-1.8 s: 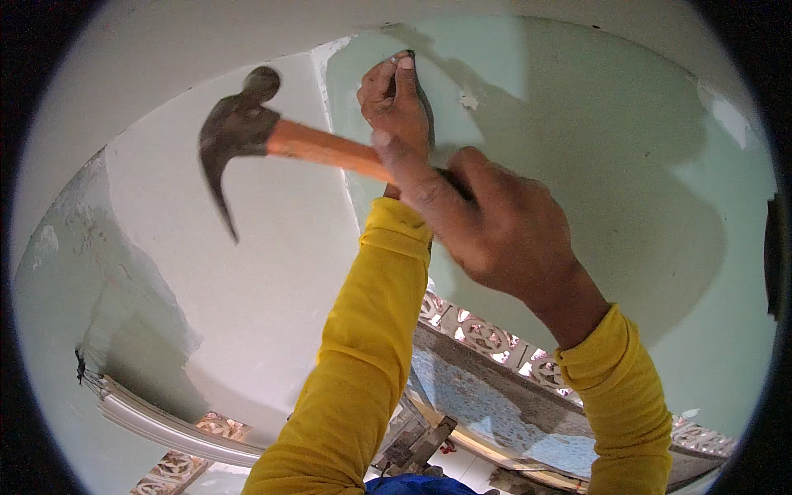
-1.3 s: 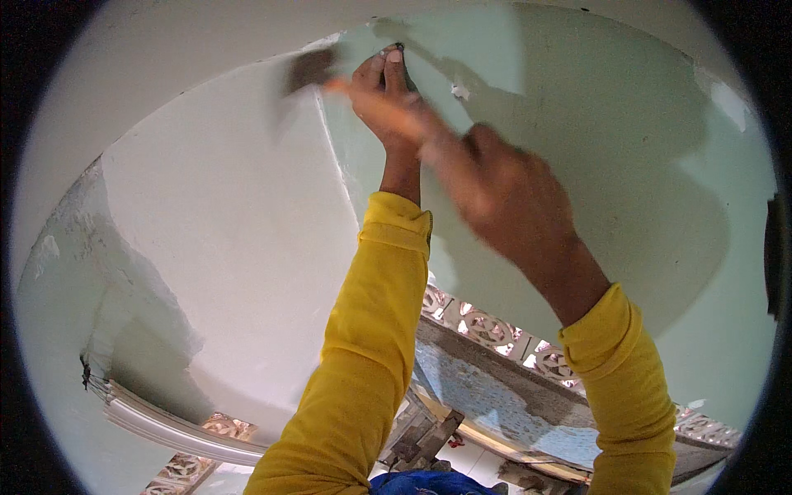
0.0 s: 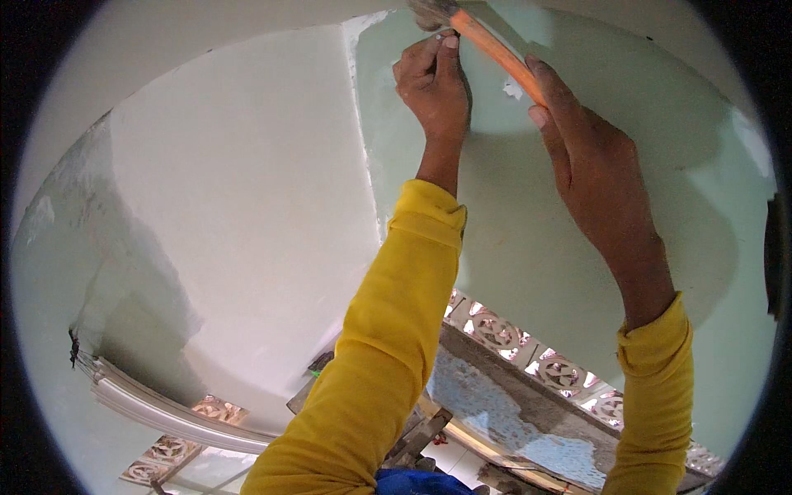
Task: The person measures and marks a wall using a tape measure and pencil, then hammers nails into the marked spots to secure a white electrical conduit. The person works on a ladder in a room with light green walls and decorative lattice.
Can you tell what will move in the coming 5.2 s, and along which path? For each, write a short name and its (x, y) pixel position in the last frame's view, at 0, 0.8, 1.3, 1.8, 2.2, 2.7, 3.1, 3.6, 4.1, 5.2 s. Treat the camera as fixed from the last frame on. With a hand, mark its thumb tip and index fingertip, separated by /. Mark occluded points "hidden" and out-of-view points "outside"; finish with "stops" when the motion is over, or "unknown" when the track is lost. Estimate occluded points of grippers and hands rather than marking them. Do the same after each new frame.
claw hammer with orange handle: (495, 49) (459, 82) (394, 106) (458, 69) (437, 70) (506, 193) (534, 413) (499, 467) (494, 485) (461, 400)
left hand: (454, 44)/(451, 43) (454, 45)/(452, 42) (455, 47)/(455, 41) (453, 46)/(453, 40) (447, 41)/(448, 39) (444, 47)/(438, 39) (456, 56)/(457, 38) (422, 135)/(415, 104) (474, 468)/(489, 449) (435, 418)/(435, 411)
right hand: (535, 121)/(537, 71) (521, 144)/(507, 90) (494, 160)/(475, 95) (510, 134)/(496, 77) (496, 143)/(481, 83) (524, 259)/(537, 202) (519, 433)/(531, 418) (491, 480)/(498, 476) outside (542, 482)/(555, 466)

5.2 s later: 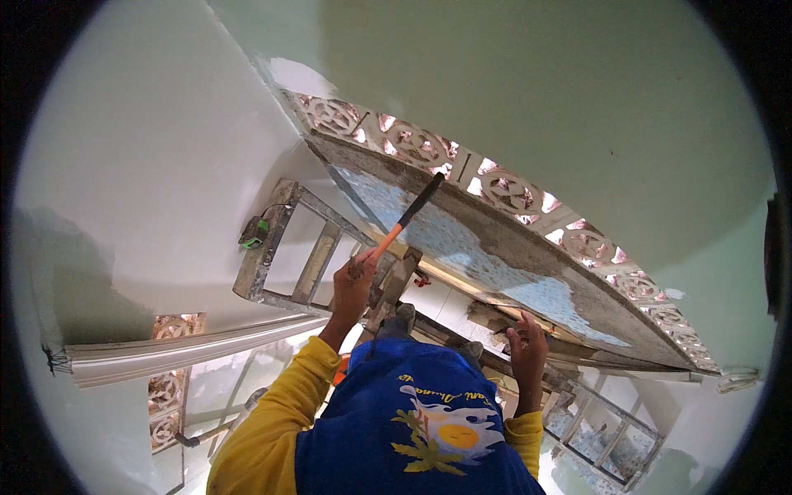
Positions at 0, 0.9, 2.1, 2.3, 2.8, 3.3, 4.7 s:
claw hammer with orange handle: (391, 235) (437, 174) stops
green and black tape measure with yellow blade: (254, 233) (254, 233) (254, 233) (254, 233) (254, 233) (264, 227) (464, 329)
left hand: (374, 261)/(375, 253) (445, 177)/(438, 171) (436, 181)/(432, 183) (440, 182)/(437, 184) (415, 227)/(415, 229) (284, 233)/(257, 217) (451, 319)/(447, 314)
right hand: (512, 332)/(524, 313) (513, 354)/(528, 336) (507, 356)/(519, 342) (508, 356)/(519, 343) (485, 372)/(491, 363) (463, 326)/(463, 315) (459, 343)/(467, 329)

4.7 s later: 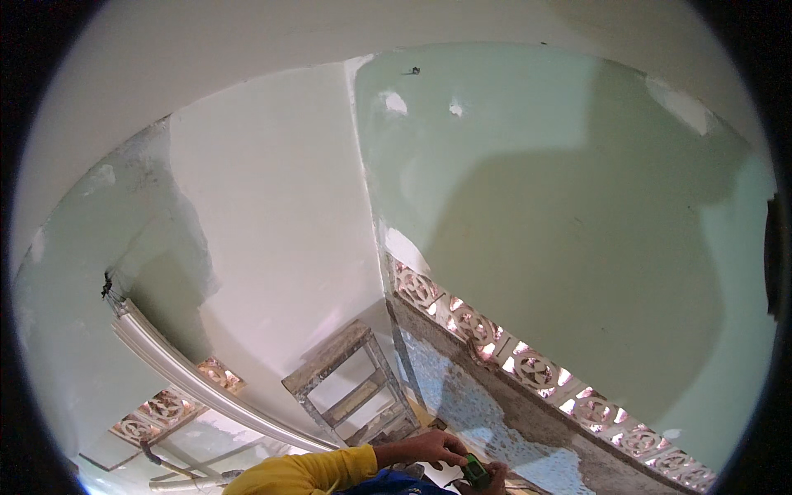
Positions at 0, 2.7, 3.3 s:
left hand: (464, 461)/(462, 460) (416, 56)/(428, 54) (396, 70)/(406, 71)

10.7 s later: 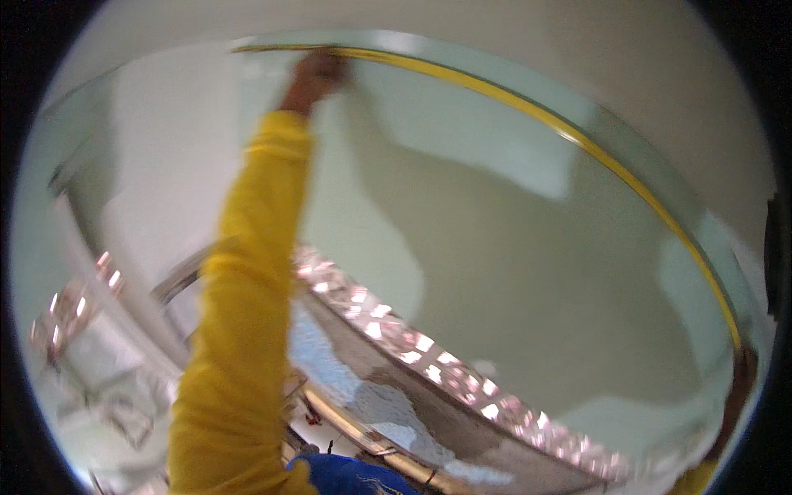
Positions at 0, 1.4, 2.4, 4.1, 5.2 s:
left hand: (329, 48)/(337, 51) (300, 40)/(312, 41) (425, 74)/(420, 61) (720, 361)/(729, 348) unknown

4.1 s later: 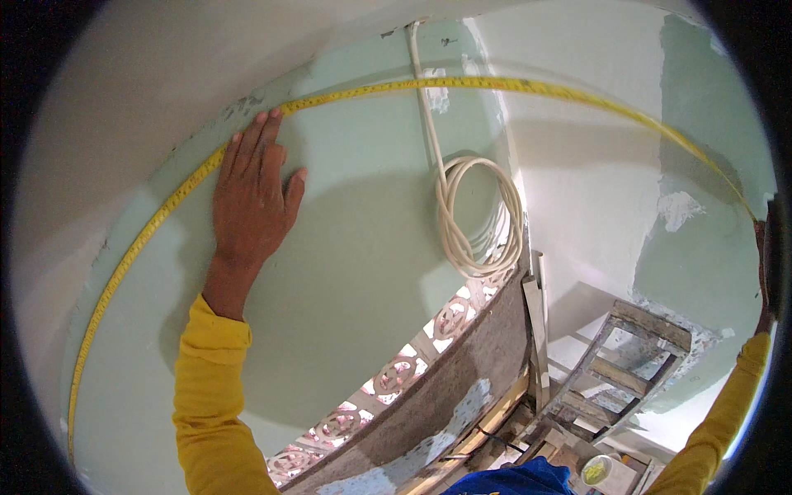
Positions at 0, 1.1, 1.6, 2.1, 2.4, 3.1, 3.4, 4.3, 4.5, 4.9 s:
green and black tape measure with yellow blade: (762, 230) (678, 114) (661, 99) (660, 102) (660, 102) (657, 102) (658, 103) (667, 110) stops
right hand: (760, 229)/(760, 224) (675, 111)/(678, 110) (654, 99)/(658, 96) (655, 101)/(661, 101) (655, 101)/(661, 102) (655, 101)/(661, 103) (657, 101)/(661, 102) (664, 107)/(669, 109) (665, 109)/(671, 111) (667, 113)/(671, 114)

